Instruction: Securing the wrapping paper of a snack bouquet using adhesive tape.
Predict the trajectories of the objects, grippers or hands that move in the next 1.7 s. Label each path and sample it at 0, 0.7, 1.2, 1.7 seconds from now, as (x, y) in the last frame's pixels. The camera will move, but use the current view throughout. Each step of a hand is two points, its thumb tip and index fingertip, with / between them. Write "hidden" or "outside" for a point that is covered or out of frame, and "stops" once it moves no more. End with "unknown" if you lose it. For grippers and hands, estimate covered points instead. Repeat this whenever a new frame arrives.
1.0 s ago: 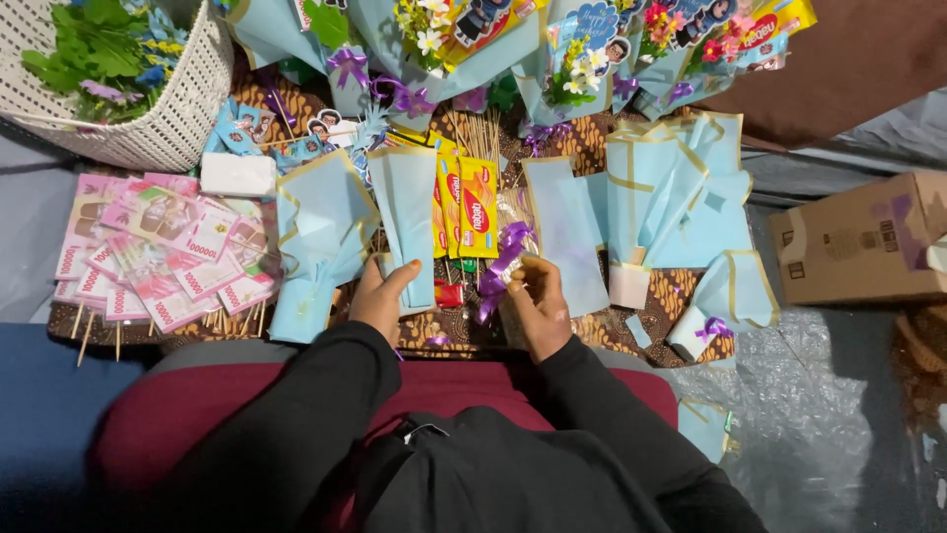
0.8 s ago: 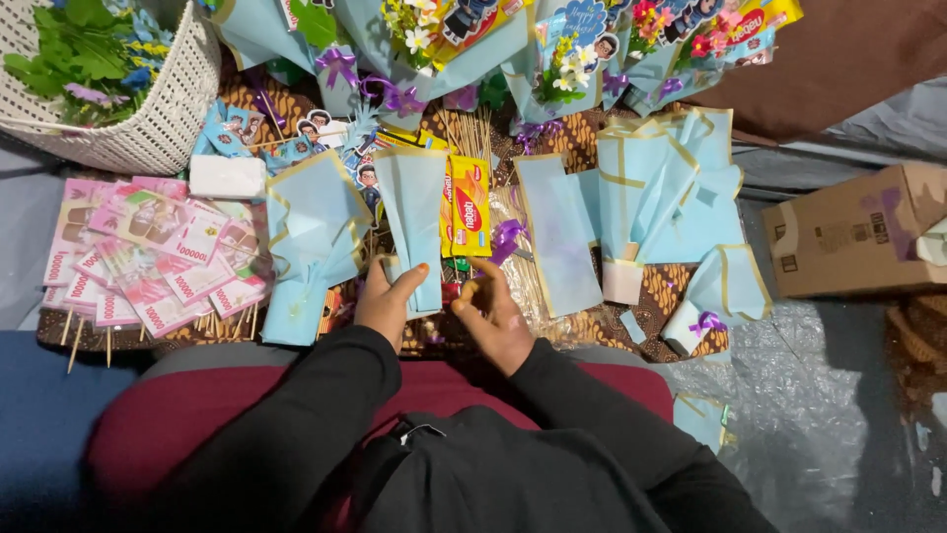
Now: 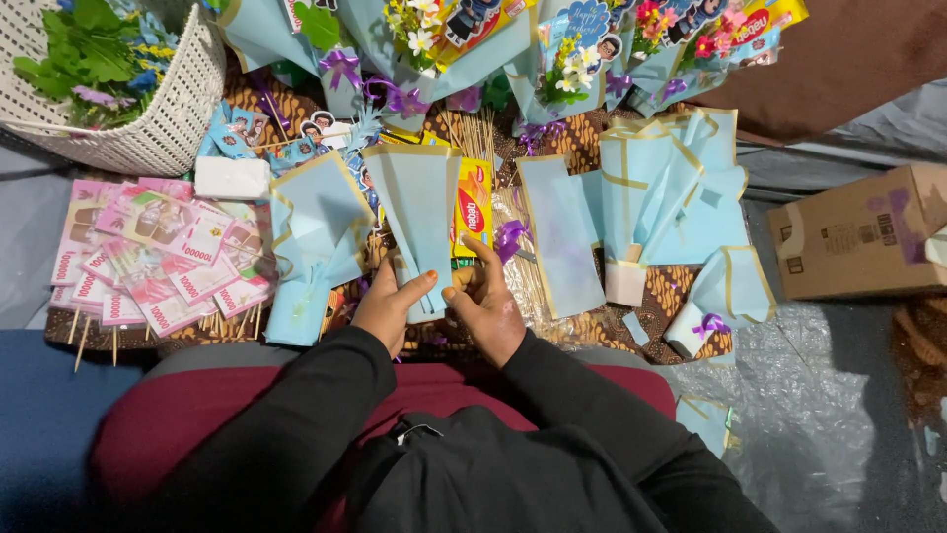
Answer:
folded light blue wrapping paper cone: (417, 225) (427, 225) (445, 231) (479, 244)
left hand: (463, 254)/(405, 240) (463, 268)/(410, 240) (469, 281)/(423, 243) (464, 302)/(444, 265)
right hand: (447, 293)/(467, 239) (455, 293)/(484, 243) (462, 287)/(512, 229) (490, 273)/(544, 219)

